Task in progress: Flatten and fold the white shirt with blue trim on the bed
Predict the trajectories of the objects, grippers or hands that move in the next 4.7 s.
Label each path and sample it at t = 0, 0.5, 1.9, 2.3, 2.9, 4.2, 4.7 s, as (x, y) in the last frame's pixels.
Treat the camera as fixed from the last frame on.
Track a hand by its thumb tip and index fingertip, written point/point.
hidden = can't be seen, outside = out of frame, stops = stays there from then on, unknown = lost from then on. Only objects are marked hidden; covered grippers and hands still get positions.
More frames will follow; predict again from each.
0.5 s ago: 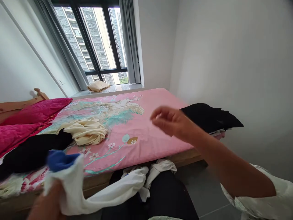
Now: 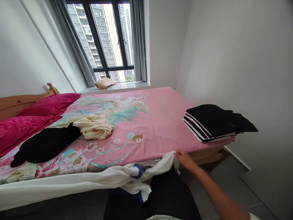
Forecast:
white shirt with blue trim: (117, 178) (150, 198) (148, 202) (146, 198) (145, 200) (143, 206) (142, 209)
right hand: (176, 154)/(172, 156) (206, 175)/(205, 174) unknown

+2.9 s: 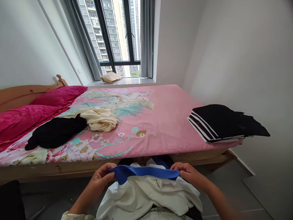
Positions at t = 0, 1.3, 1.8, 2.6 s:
white shirt with blue trim: (147, 191) (146, 196) (145, 199) (150, 191)
left hand: (114, 171)/(114, 169) (118, 195)/(136, 191) (123, 188)/(129, 190) (144, 205)/(153, 185)
right hand: (178, 175)/(177, 178) (161, 219)/outside (172, 214)/outside (162, 204)/(154, 198)

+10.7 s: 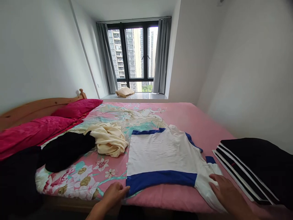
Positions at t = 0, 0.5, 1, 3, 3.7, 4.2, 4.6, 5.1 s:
white shirt with blue trim: (163, 159) (160, 157) (153, 151) (154, 145) stops
left hand: (131, 186)/(122, 197) (137, 191)/(140, 176) (133, 136)/(135, 135) (136, 133)/(137, 130) (135, 132)/(135, 129) (135, 127)/(135, 127) (134, 127)/(133, 128) (136, 131)/(137, 130)
right hand: (210, 183)/(208, 178) (158, 195)/(153, 182) (166, 136)/(165, 137) (177, 107)/(178, 110) (162, 126)/(159, 126) (168, 128)/(166, 128) stops

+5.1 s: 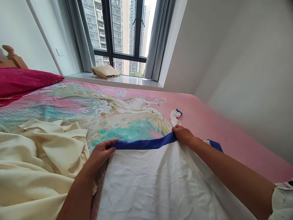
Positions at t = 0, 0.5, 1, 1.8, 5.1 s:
white shirt with blue trim: (156, 183) (154, 180) (153, 179) (190, 211) outside
left hand: (118, 148)/(119, 141) (112, 141)/(111, 144) (114, 135)/(113, 134) outside (222, 197)/(217, 182)
right hand: (176, 131)/(173, 132) (178, 128)/(175, 128) (177, 126)/(174, 126) outside outside/(284, 202)

